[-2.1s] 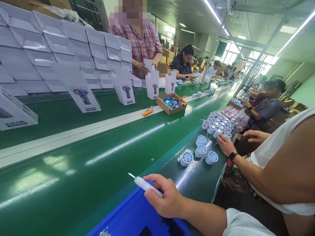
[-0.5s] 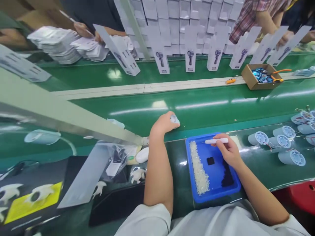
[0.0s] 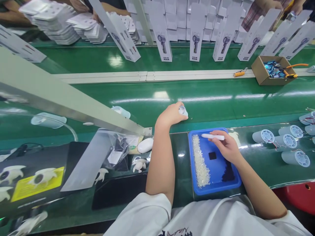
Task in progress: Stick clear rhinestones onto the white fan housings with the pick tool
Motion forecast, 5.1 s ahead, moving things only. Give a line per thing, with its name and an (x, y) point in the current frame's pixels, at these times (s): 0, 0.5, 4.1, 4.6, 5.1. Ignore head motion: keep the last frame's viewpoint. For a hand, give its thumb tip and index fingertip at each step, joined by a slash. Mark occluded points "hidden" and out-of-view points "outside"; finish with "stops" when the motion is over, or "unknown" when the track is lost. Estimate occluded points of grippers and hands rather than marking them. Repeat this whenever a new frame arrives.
white pick tool: (213, 136) (213, 136) (226, 129) (229, 134) (241, 132)
right hand: (213, 139)/(211, 134) (214, 138)/(212, 135) (213, 133)/(224, 133) (218, 136)/(228, 134) (242, 128)/(238, 130)

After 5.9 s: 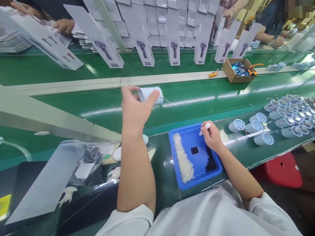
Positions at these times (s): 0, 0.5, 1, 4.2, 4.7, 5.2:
white pick tool: (205, 128) (214, 127) (225, 126) hidden hidden (209, 121)
white fan housing: (151, 96) (184, 103) (216, 109) (231, 122) stops
white fan housing: (145, 139) hidden hidden hidden hidden (163, 98)

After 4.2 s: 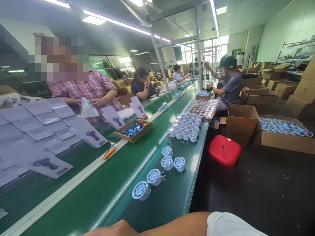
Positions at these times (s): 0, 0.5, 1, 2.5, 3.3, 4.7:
white pick tool: hidden hidden outside (87, 235) outside outside

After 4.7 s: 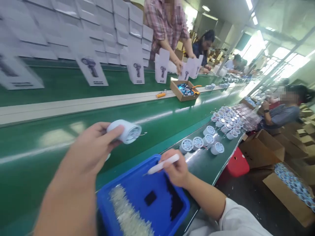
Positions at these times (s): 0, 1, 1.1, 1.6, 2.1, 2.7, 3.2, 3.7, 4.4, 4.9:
white pick tool: (162, 165) (135, 199) (135, 199) (141, 191) (166, 149) (162, 151) (160, 174) (178, 172) (200, 164) (138, 173)
white fan housing: (125, 132) (122, 124) (121, 123) (128, 124) (141, 131) (143, 132) (150, 159) (186, 153) (209, 150) (209, 150)
white fan housing: (107, 156) (107, 156) (107, 156) (107, 156) (107, 156) (107, 156) hidden hidden hidden (86, 154)
left hand: (136, 128)/(120, 128) (110, 119)/(104, 125) (108, 119)/(101, 126) (115, 117)/(115, 124) (140, 127)/(131, 131) (146, 130)/(136, 136) (147, 144)/(139, 163) unknown
right hand: (162, 164)/(164, 162) (128, 209)/(134, 201) (127, 209)/(133, 201) (137, 197)/(140, 190) (168, 153)/(166, 147) (163, 155)/(160, 150) (160, 180)/(144, 178) (185, 175)/(173, 173) (203, 173)/(201, 165) (133, 173)/(138, 167)

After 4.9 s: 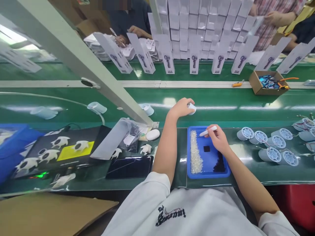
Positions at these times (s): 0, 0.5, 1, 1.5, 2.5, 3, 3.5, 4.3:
white pick tool: (208, 131) (206, 130) (207, 131) (211, 133) (228, 140) (223, 140) (218, 141) (215, 142)
white fan housing: (191, 108) (184, 112) (184, 113) (183, 113) (188, 110) (189, 109) (188, 109) (192, 106)
left hand: (193, 112)/(193, 105) (186, 114)/(187, 109) (186, 116)/(188, 110) (187, 116)/(188, 110) (192, 113)/(192, 105) (195, 112)/(193, 105) (195, 112)/(194, 105) (200, 109)/(195, 99)
right hand: (208, 128)/(207, 129) (206, 128)/(206, 129) (207, 130)/(206, 130) (209, 131)/(210, 132) (226, 136)/(228, 140) (223, 135)/(225, 139) (215, 139)/(218, 140) (212, 140)/(214, 141)

